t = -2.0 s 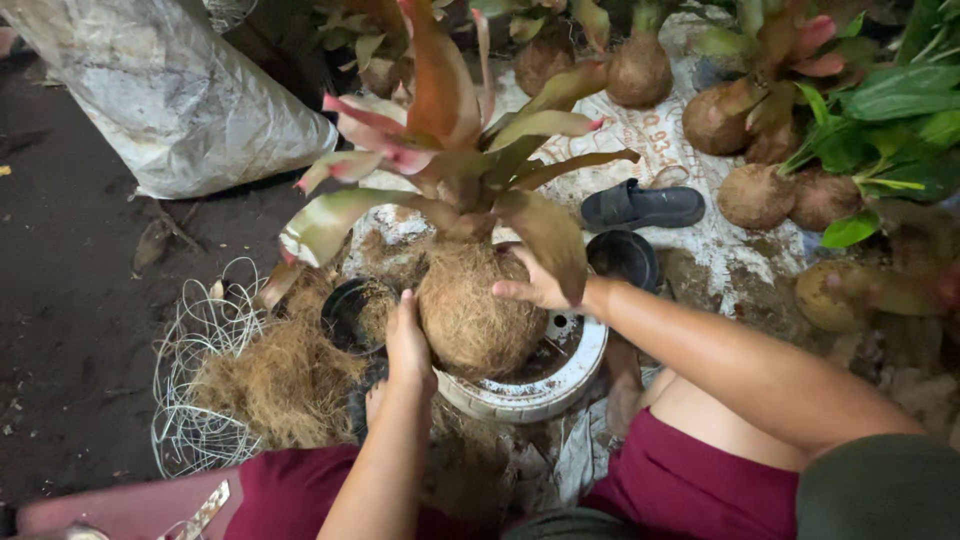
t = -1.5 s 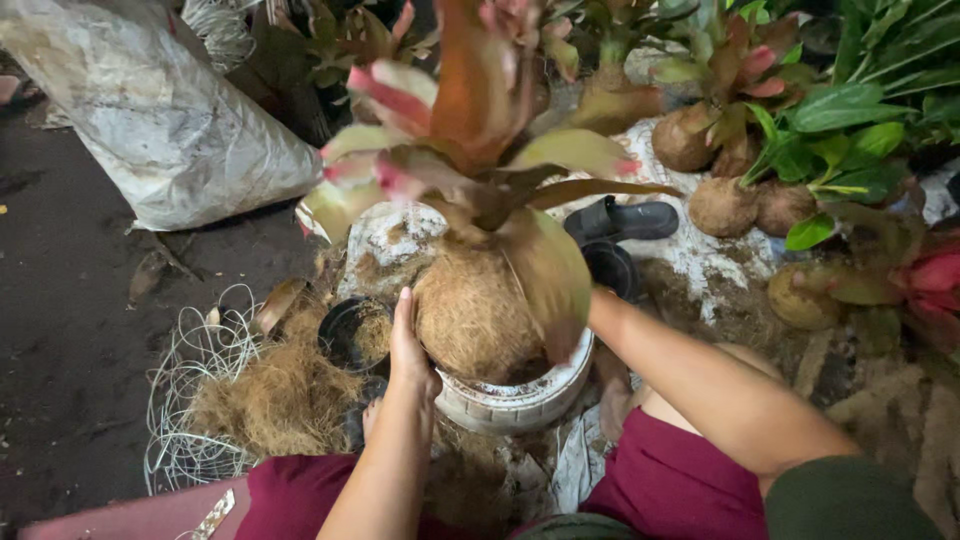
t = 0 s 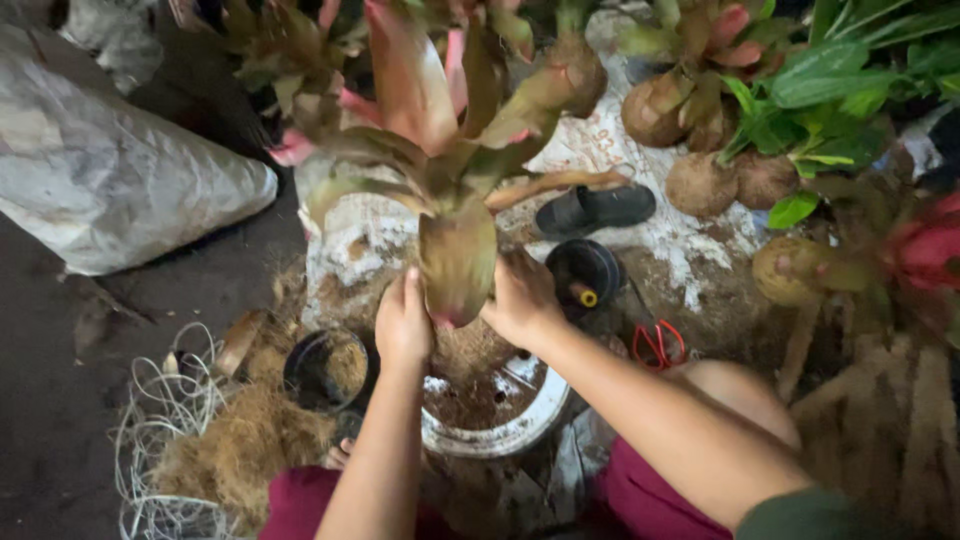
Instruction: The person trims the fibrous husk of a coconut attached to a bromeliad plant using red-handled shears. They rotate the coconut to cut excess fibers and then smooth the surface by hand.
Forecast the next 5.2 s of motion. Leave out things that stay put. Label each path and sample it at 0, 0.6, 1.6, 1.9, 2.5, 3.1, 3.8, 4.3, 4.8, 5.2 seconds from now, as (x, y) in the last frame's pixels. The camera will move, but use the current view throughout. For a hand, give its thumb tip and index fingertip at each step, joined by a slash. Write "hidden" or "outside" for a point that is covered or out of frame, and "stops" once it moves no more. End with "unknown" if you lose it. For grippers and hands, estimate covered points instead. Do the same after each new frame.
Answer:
bromeliad with coconut-fiber ball: (462, 293) (461, 297) (462, 290) (452, 299) (455, 309) (458, 309) (456, 325) (452, 331) (452, 325) (468, 341)
left hand: (411, 271)/(410, 272) (446, 290)/(431, 270) (420, 257)/(443, 270) (413, 258)/(422, 275) (408, 282)/(416, 267) (423, 311)/(406, 300) (420, 312)/(409, 295) (427, 343)/(424, 330) (428, 326)/(413, 297) (464, 352)/(429, 304)
right hand: (467, 294)/(479, 251) (463, 304)/(480, 243) (465, 312)/(461, 287) (454, 331)/(455, 282) (471, 285)/(481, 257) (483, 269)/(479, 260) (460, 300)/(467, 276) (454, 312)/(467, 269) (446, 349)/(474, 273) (483, 378)/(475, 288)

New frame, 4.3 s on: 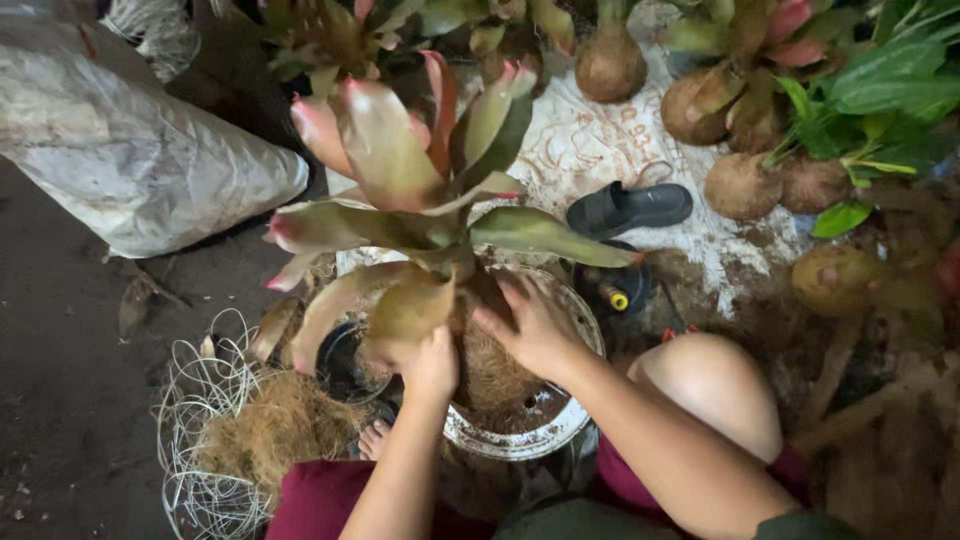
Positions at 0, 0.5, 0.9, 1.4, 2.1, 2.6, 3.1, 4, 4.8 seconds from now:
bromeliad with coconut-fiber ball: (473, 327) (473, 322) (489, 340) (490, 342) (492, 353) (494, 326) (496, 319) (483, 320) (484, 318)
left hand: (446, 335)/(443, 322) (449, 321)/(434, 290) (484, 351)/(451, 299) (489, 382)/(453, 311) (455, 324)/(450, 302) (439, 322)/(444, 311) (427, 323)/(446, 302) (449, 308)/(433, 270) (459, 319)/(442, 294)
right hand: (476, 312)/(491, 267) (467, 348)/(499, 271) (503, 380)/(499, 286) (497, 360)/(490, 296) (471, 350)/(474, 297) (474, 326)/(529, 267) (488, 313)/(543, 263) (512, 280)/(507, 268) (524, 260)/(503, 263)

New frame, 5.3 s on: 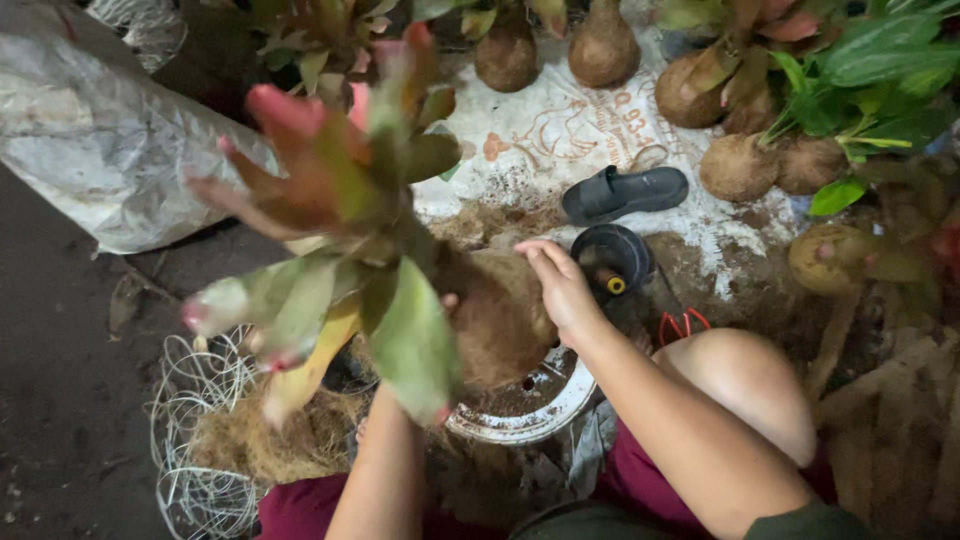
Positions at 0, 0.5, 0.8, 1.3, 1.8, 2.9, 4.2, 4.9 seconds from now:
bromeliad with coconut-fiber ball: (477, 307) (470, 306) (464, 314) (461, 311) (448, 314) (474, 307) (480, 302) (468, 296)
left hand: (442, 302)/(413, 278) (448, 283)/(424, 245) (451, 282)/(411, 246) (434, 282)/(420, 267) (418, 276)/(416, 275) (422, 289)/(408, 272) (453, 290)/(442, 267) (452, 266)/(442, 254)
right hand: (532, 251)/(518, 251) (484, 275)/(491, 248) (470, 288)/(481, 243) (503, 253)/(472, 222) (464, 276)/(465, 240) (525, 245)/(509, 247) (509, 237)/(496, 224) (466, 276)/(477, 224)

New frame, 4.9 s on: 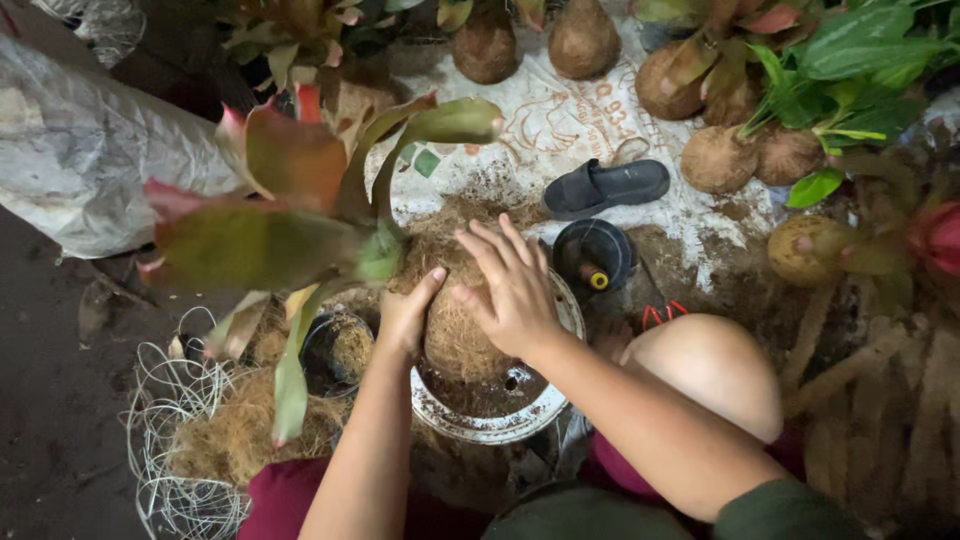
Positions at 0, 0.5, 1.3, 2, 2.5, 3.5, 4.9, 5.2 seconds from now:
bromeliad with coconut-fiber ball: (458, 303) (453, 307) (467, 302) (462, 292) (454, 284) (443, 326) (457, 337) (459, 323)
left hand: (440, 272)/(430, 258) (444, 267)/(438, 257) (428, 275)/(410, 259) (433, 268)/(428, 261) (426, 268)/(414, 253) (406, 292)/(406, 280) (428, 308)/(406, 266) (426, 312)/(415, 281)
right hand: (454, 285)/(464, 229) (422, 336)/(438, 252) (514, 263)/(511, 243) (473, 261)/(484, 214) (428, 295)/(445, 215) (457, 312)/(461, 252) (475, 287)/(467, 244) (525, 246)/(502, 238)

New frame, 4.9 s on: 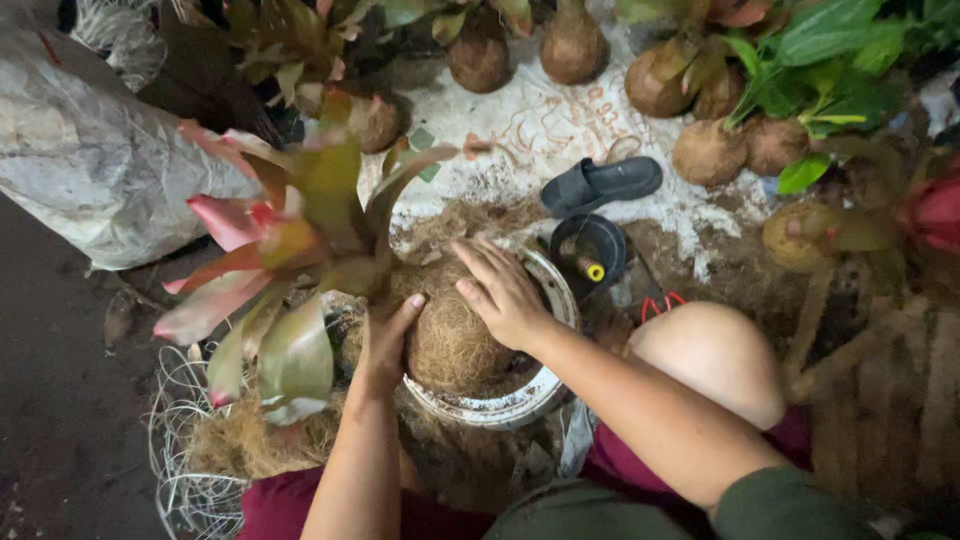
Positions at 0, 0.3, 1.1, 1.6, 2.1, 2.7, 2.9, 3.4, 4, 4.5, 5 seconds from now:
bromeliad with coconut-fiber ball: (450, 327) (453, 316) (404, 275) (401, 264) (392, 277) (433, 302) (446, 315) (427, 296) (424, 294) (483, 358) (468, 336)
left hand: (421, 300)/(401, 263) (420, 304)/(411, 278) (308, 262)/(354, 243) (317, 253)/(367, 231) (301, 263)/(352, 244) (341, 275)/(387, 261) (351, 282)/(393, 271) (342, 279)/(391, 261) (347, 278)/(380, 271) (444, 313)/(450, 297) (398, 312)/(419, 295)
right hand: (464, 278)/(457, 239) (513, 240)/(493, 236) (494, 299)/(483, 300) (481, 408)/(490, 401) (553, 407)/(564, 407) (518, 291)/(509, 252) (513, 294)/(498, 283) (513, 370)/(527, 380) (527, 421)/(525, 415) (499, 301)/(503, 295) (512, 360)/(501, 344)

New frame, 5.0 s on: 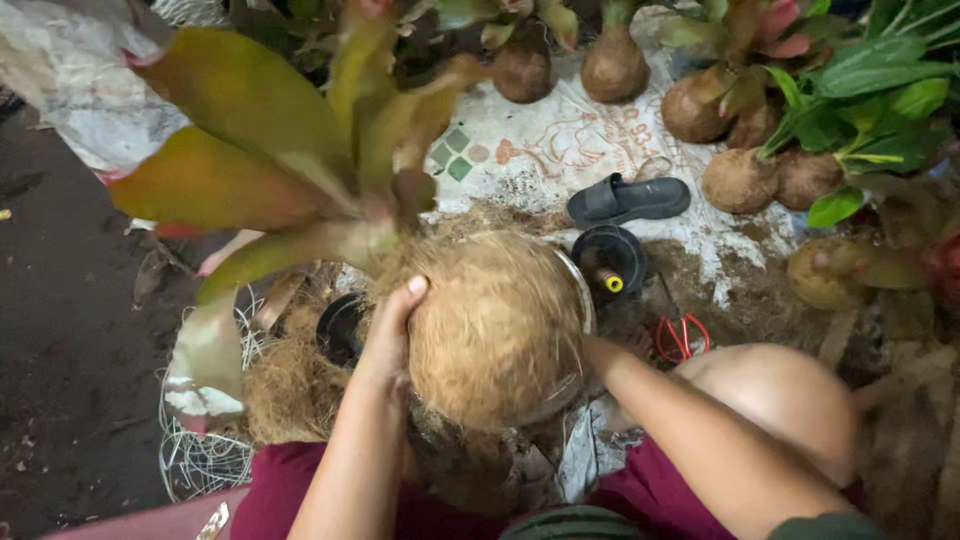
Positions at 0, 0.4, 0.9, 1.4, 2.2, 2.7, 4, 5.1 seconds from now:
bromeliad with coconut-fiber ball: (483, 320) (471, 306) (505, 358) (473, 298) (499, 345) (461, 307) (483, 357) (489, 371)
left hand: (419, 285)/(439, 275) (420, 273)/(421, 253) (461, 320)/(471, 285) (411, 270)/(419, 255) (453, 309)/(462, 278) (386, 281)/(410, 258) (427, 320)/(445, 281) (431, 333)/(442, 278)
right hand: (521, 353)/(512, 337) (516, 392)/(510, 384) (526, 287)/(521, 285) (520, 407)/(516, 403) (518, 267)/(514, 267) (544, 323)/(548, 311) (521, 326)/(521, 328) (518, 302)/(516, 301)

